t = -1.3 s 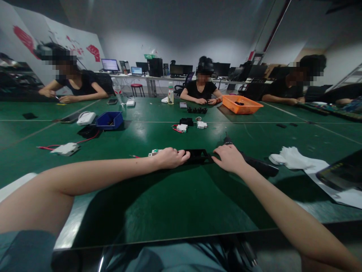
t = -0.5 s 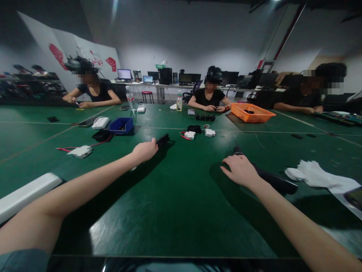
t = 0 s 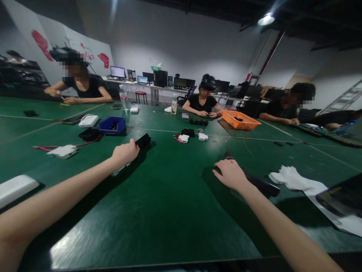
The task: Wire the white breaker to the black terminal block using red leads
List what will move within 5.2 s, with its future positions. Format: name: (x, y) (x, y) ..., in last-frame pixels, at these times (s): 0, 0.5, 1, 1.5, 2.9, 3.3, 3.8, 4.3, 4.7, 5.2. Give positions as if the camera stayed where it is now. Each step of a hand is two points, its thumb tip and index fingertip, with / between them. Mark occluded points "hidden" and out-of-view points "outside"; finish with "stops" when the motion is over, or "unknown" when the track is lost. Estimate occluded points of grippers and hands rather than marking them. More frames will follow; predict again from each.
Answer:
white breaker with orange switch: (183, 138) (183, 138) (183, 138) (183, 137) (183, 148) (185, 180) stops
short red lead: (179, 141) (179, 141) (179, 141) (175, 143) (180, 186) stops
short red lead: (177, 136) (177, 136) (177, 136) (177, 136) (177, 136) (177, 136) (177, 136) (180, 156) (180, 170) (185, 171)
left hand: (139, 146)/(133, 146) (144, 148)/(145, 137) (141, 149)/(144, 138) (141, 148)/(145, 137) (138, 147)/(139, 136) (141, 148)/(143, 137) (148, 148)/(144, 141) stops
right hand: (214, 169)/(215, 167) (216, 166)/(218, 166) (188, 148)/(189, 146) (179, 144)/(180, 145) (177, 152)/(182, 151) (180, 148)/(182, 145) (179, 137)/(177, 135) (180, 152)/(180, 156) (178, 162)/(178, 164) (185, 135)/(186, 129)

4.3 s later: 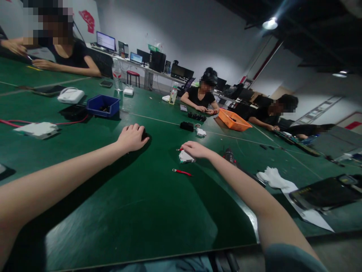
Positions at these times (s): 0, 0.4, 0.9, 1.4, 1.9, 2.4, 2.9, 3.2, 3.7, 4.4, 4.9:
black terminal block: (145, 136) (145, 136) (146, 135) (145, 136) (143, 136) (143, 135) (144, 136) (144, 135) (143, 137) (144, 136) (138, 141)
short red lead: (180, 150) (181, 164) (185, 166) stops
black terminal block: (187, 126) (187, 126) (185, 126) (193, 153) (204, 161) stops
left hand: (149, 138)/(143, 130) (149, 138)/(144, 130) (149, 137)/(144, 130) (149, 138)/(143, 130) (151, 137)/(143, 133) (150, 137)/(146, 133) (141, 138)/(147, 130) (149, 137)/(147, 133) (149, 139)/(143, 139) (153, 138)/(146, 137) (134, 151)/(132, 148)
right hand: (182, 146)/(181, 149) (181, 157)/(180, 158) (185, 129)/(187, 123) (195, 155)/(195, 149) (204, 165)/(205, 157) stops

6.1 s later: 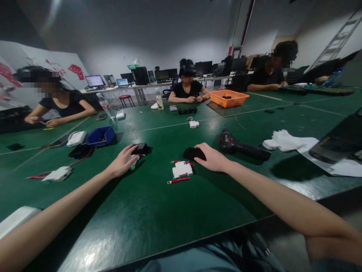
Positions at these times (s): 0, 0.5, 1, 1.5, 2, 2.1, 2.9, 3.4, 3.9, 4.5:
black terminal block: (141, 150) (175, 130) (182, 125) (179, 124) stops
white breaker with red leads: (134, 162) (170, 140) (179, 131) (175, 132) stops
short red lead: (179, 180) (179, 180) (179, 180) (179, 180) (179, 180) (179, 180) (179, 180) (179, 180) (178, 190) (168, 171)
short red lead: (182, 162) (182, 162) (182, 162) (182, 162) (182, 162) (182, 162) (191, 163) (188, 160) (179, 160) (179, 160)
left hand: (136, 157)/(137, 146) (173, 133)/(172, 127) (180, 126)/(179, 121) (164, 176)/(168, 164) (166, 188)/(179, 177) (165, 187)/(179, 177) (169, 189)/(167, 185) (167, 186)/(167, 185) (166, 187)/(175, 184) (159, 168)/(161, 172)
right hand: (196, 158)/(194, 149) (196, 159)/(194, 149) (198, 159)/(195, 148) (197, 159)/(194, 149) (198, 158)/(193, 147) (196, 163)/(189, 153) (200, 165)/(202, 166) (197, 165)/(196, 164) (184, 178)/(182, 166) (193, 173)/(188, 159)

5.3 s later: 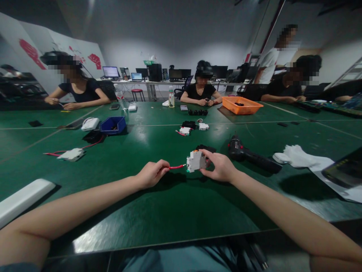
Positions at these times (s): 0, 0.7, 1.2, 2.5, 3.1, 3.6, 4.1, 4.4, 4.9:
white breaker with orange switch: (196, 161) (195, 162) (195, 163) (190, 171) (187, 173) (185, 174) (182, 174) stops
short red lead: (176, 167) (177, 169) (177, 170) (175, 175) (172, 177) (168, 177) (164, 176) (164, 174) (163, 173)
left hand: (167, 168)/(168, 168) (169, 172)/(170, 171) (170, 174)/(170, 172) (172, 175)/(173, 169) (173, 178)/(176, 173) (171, 178)/(176, 175) (174, 179)/(175, 174) (173, 176)/(175, 172) (170, 175)/(174, 171)
right hand: (201, 169)/(200, 150) (200, 170)/(199, 152) (201, 171)/(197, 154) (194, 182)/(190, 162) (192, 181)/(186, 161) (191, 180)/(186, 166) (187, 180)/(183, 167) (192, 173)/(191, 152) (242, 157)/(246, 151)

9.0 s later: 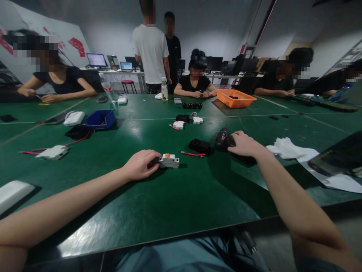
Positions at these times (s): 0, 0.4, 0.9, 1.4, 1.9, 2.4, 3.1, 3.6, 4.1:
short red lead: (193, 155) (192, 154) (193, 156) (197, 166) (194, 164) (193, 161) (189, 164) stops

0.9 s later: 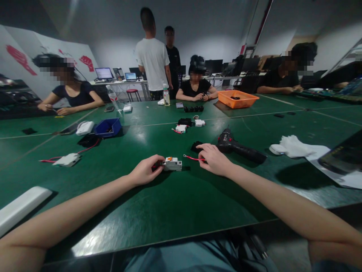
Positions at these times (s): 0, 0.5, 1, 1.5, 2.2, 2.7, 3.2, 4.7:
white breaker with orange switch: (173, 164) (172, 164) (172, 164) (172, 164) (172, 164) (173, 165) (174, 165) (169, 158)
short red lead: (195, 159) (199, 168) (196, 167) (195, 164) (191, 167) (190, 167) (190, 166) (179, 156)
black and red cordless drill: (236, 147) (236, 147) (236, 147) (236, 147) (236, 147) (236, 147) (236, 147) (223, 139)
right hand: (200, 161)/(201, 161) (196, 156)/(195, 161) (200, 175)/(201, 167) (202, 167)/(206, 168) (199, 169)/(204, 171) (197, 169)/(200, 171) (195, 165)/(198, 164) (226, 130)/(212, 147)

